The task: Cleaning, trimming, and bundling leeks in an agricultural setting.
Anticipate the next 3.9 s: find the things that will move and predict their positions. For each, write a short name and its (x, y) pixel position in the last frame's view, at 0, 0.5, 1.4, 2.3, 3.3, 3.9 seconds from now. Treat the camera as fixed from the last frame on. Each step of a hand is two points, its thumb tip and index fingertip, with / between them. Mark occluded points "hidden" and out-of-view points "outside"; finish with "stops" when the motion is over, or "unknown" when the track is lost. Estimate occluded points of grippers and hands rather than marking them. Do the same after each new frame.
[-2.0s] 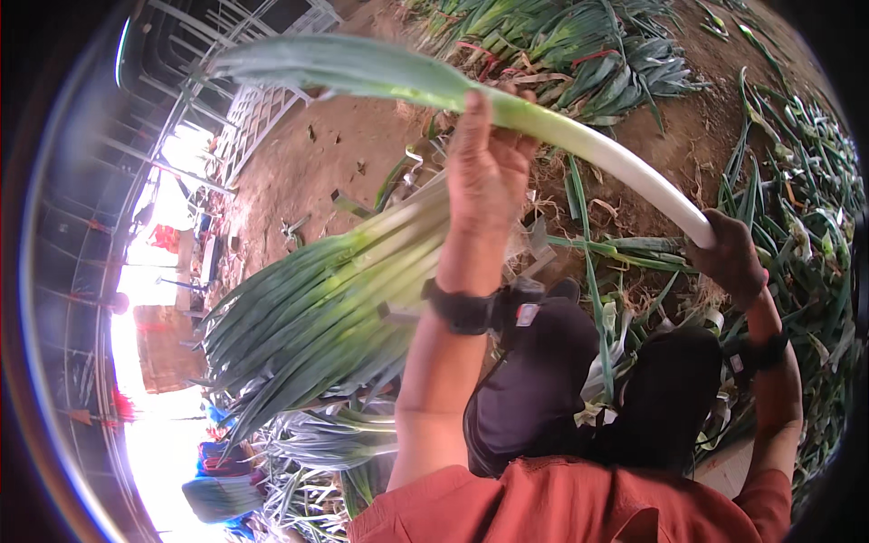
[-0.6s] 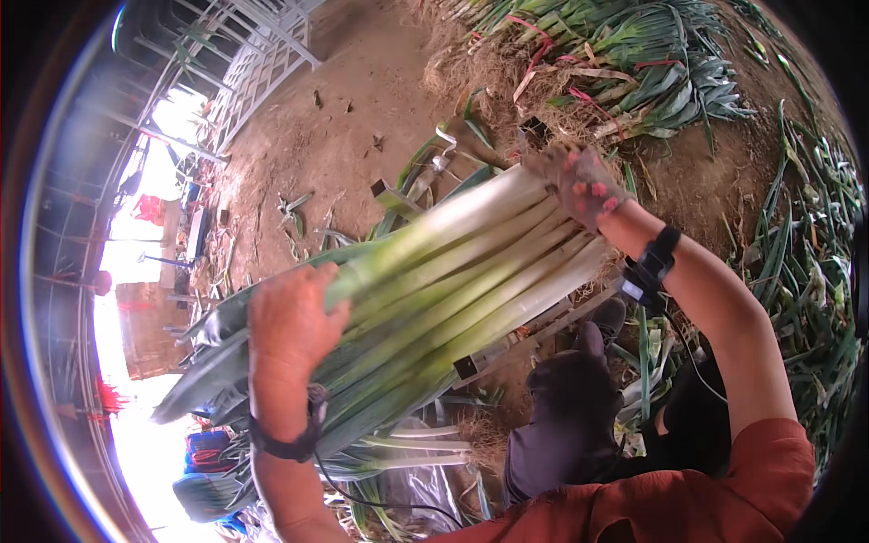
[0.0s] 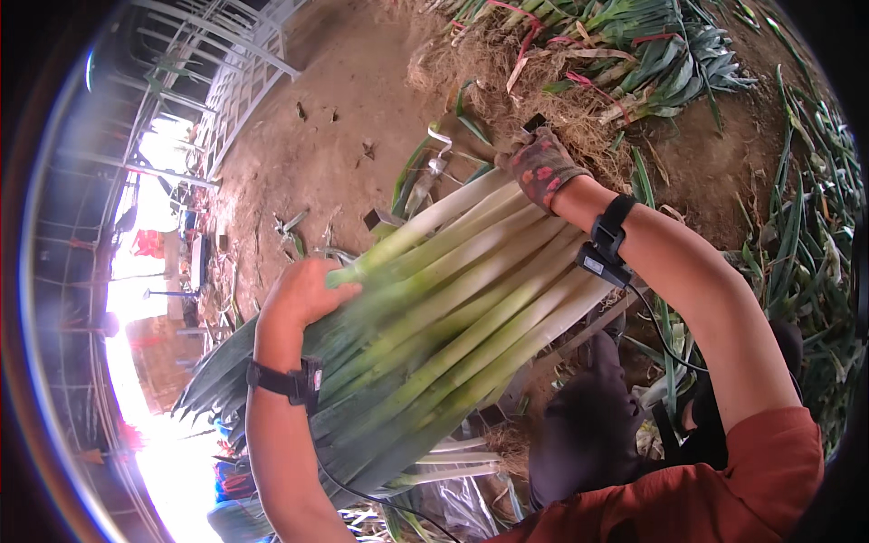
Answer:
peeled leek: (384, 250) (397, 255) (368, 275) (375, 269) (383, 268) (398, 257)
left hand: (352, 291)/(340, 276) (359, 280)/(357, 282) (316, 285)/(303, 302) (276, 314)/(273, 327) (357, 296)/(350, 269) (358, 291)/(354, 263)
right hand: (516, 169)/(510, 164) (462, 229)/(457, 206) (470, 218)/(473, 208) (467, 218)/(470, 211) (463, 223)/(476, 217) (458, 239)/(465, 213)

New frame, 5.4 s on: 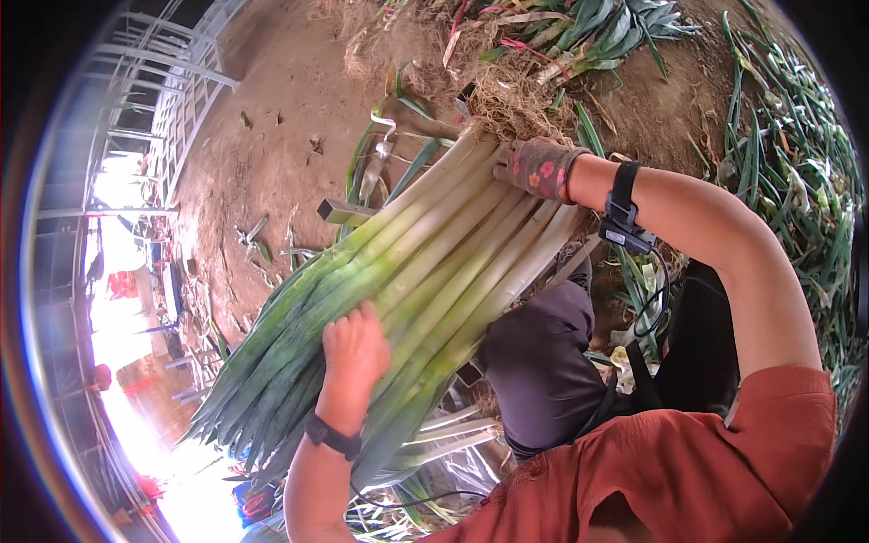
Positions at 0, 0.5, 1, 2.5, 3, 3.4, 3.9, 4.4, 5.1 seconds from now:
thin white strip of leek skin: hidden hidden hidden hidden hidden (506, 155) (652, 117) (651, 143) (651, 143)
left hand: (373, 338)/(366, 317) (379, 342)/(359, 310) (376, 340)/(358, 314) (366, 334)/(367, 327) (372, 332)/(360, 314) (380, 328)/(361, 315) (380, 325)/(359, 315) (380, 330)/(361, 329) (385, 337)/(369, 336)
right hand: (521, 177)/(503, 170) (531, 179)/(501, 163) (536, 177)/(508, 166) (407, 226)/(405, 232) (405, 251)/(413, 240) (515, 109)/(508, 116) (641, 78)/(634, 71) (397, 301)/(409, 289) (382, 304)/(393, 299)

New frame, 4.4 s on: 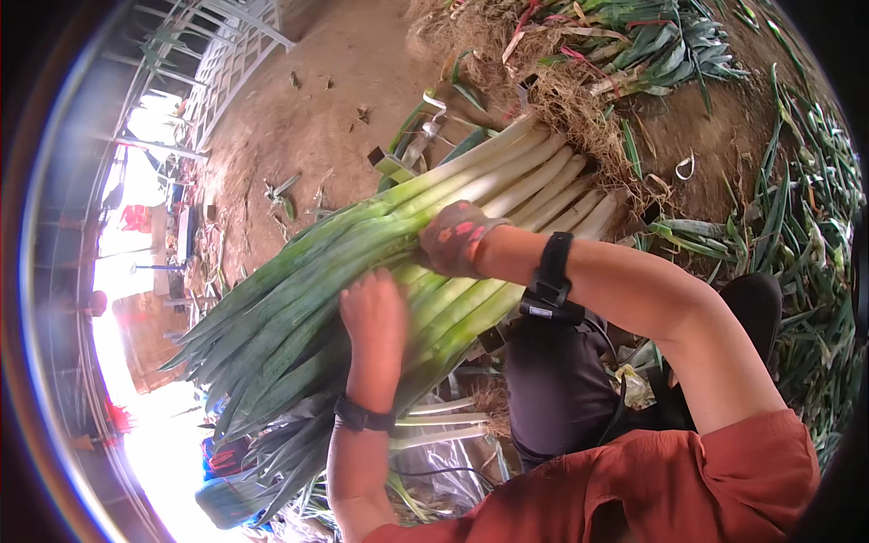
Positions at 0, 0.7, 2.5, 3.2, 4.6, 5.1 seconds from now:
light green leek leaf: hidden hidden (448, 218) (673, 18) (737, 214) (737, 214)
left hand: (402, 289)/(384, 284) (405, 297)/(391, 292) (405, 287)/(390, 266) (413, 284)/(398, 263) stops
right hand: (428, 261)/(440, 254) (410, 262)/(421, 262) (473, 202)/(448, 148) (741, 59)/(735, 42) (527, 185)/(505, 174) (533, 192)/(509, 176)

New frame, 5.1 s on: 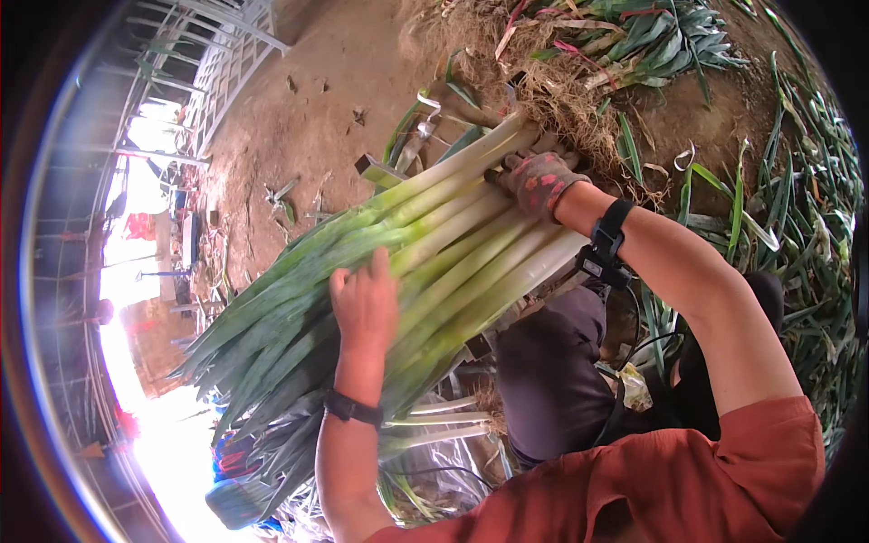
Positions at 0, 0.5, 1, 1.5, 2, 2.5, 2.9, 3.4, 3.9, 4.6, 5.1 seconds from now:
handful of leek trimmings: hidden hidden hidden hidden (779, 325) (779, 325) (746, 375) (712, 351) (806, 267) (788, 220) (788, 220)
cardboard box of red ties: hidden hidden hidden (739, 468) (739, 468) (739, 468) (739, 468) (739, 468) (739, 468) (737, 481) outside
left hand: (394, 282)/(385, 264) (396, 277)/(384, 250) (389, 273)/(380, 241) (414, 350)/(388, 307) (515, 363)/(509, 332) (519, 321)/(509, 289) (710, 283)/(731, 230) (722, 333)/(717, 292) (749, 317)/(742, 287) (761, 326)/(766, 312) (714, 375)/(711, 368)
right hand: (524, 192)/(500, 176) (500, 216)/(484, 193) (543, 170)/(525, 146) (769, 185)/(755, 159) (830, 375)/(826, 368) (774, 418)/(772, 410) (708, 439)/(707, 439) (687, 411)/(673, 413) (842, 272)/(829, 250) (732, 475)/(726, 478) outside

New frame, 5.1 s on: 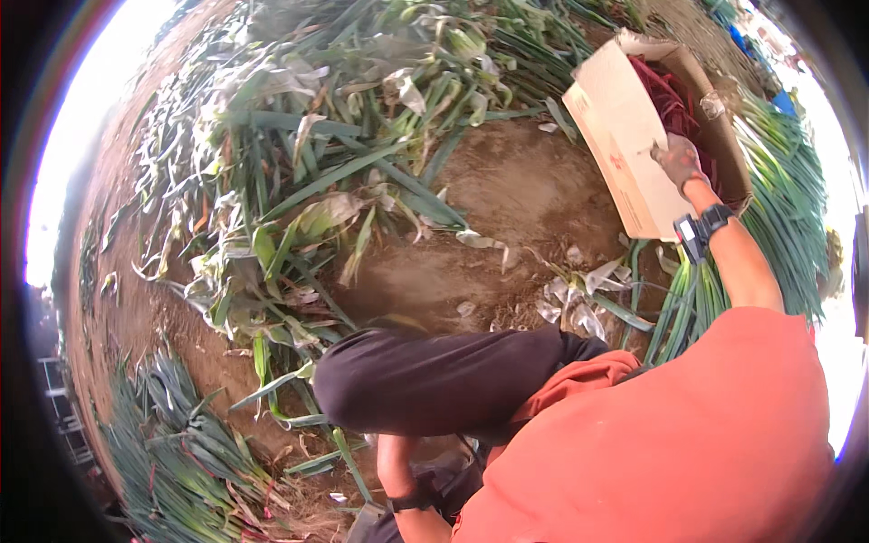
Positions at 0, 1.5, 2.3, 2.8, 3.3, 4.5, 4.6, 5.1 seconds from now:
cardboard box of red ties: (659, 133) (443, 106) hidden hidden hidden hidden hidden hidden
left hand: (410, 411)/(408, 400) (449, 347)/(457, 348) (266, 315)/(267, 312) (280, 354)/(278, 349) (240, 538)/(234, 523) outside outside (299, 541)/(289, 536)
right hand: (654, 147)/(662, 145) (403, 252)/(408, 247) (311, 394)/(310, 389) (322, 402)/(322, 396) (375, 233)/(376, 229) (262, 194)/(265, 196) (192, 210)/(200, 209) (234, 459)/(234, 466)

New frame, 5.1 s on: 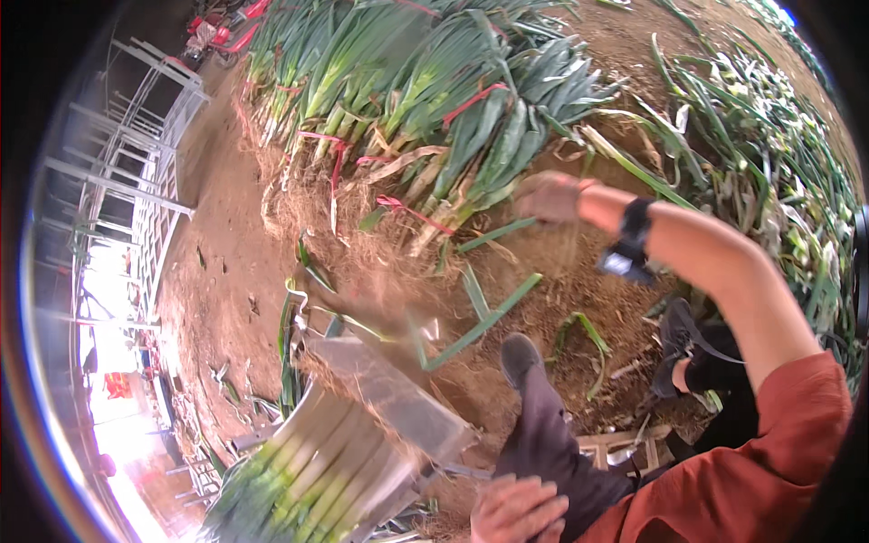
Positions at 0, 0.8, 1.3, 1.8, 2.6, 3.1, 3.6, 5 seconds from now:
leek bundle tied with red bands: (482, 152) (495, 154) (648, 177) (661, 159) stops
thick leek bundle tied with red bands: (421, 95) (421, 95) (421, 95) (443, 123) (547, 191) (587, 227) (601, 268) (640, 211)
left hand: (566, 520)/(571, 499) (519, 523)/(515, 500) (526, 508)/(531, 480) (513, 485)/(510, 458) (576, 505)/(572, 473) (486, 488)/(485, 482) (469, 462)/(473, 461) (624, 129)/(604, 108)
right hand: (542, 219)/(525, 209) (481, 226)/(495, 226) (708, 211)/(708, 206) (414, 193)/(416, 174) (633, 273)/(645, 269) (698, 341)/(698, 335) (695, 347)/(691, 339) (698, 250)/(695, 247)

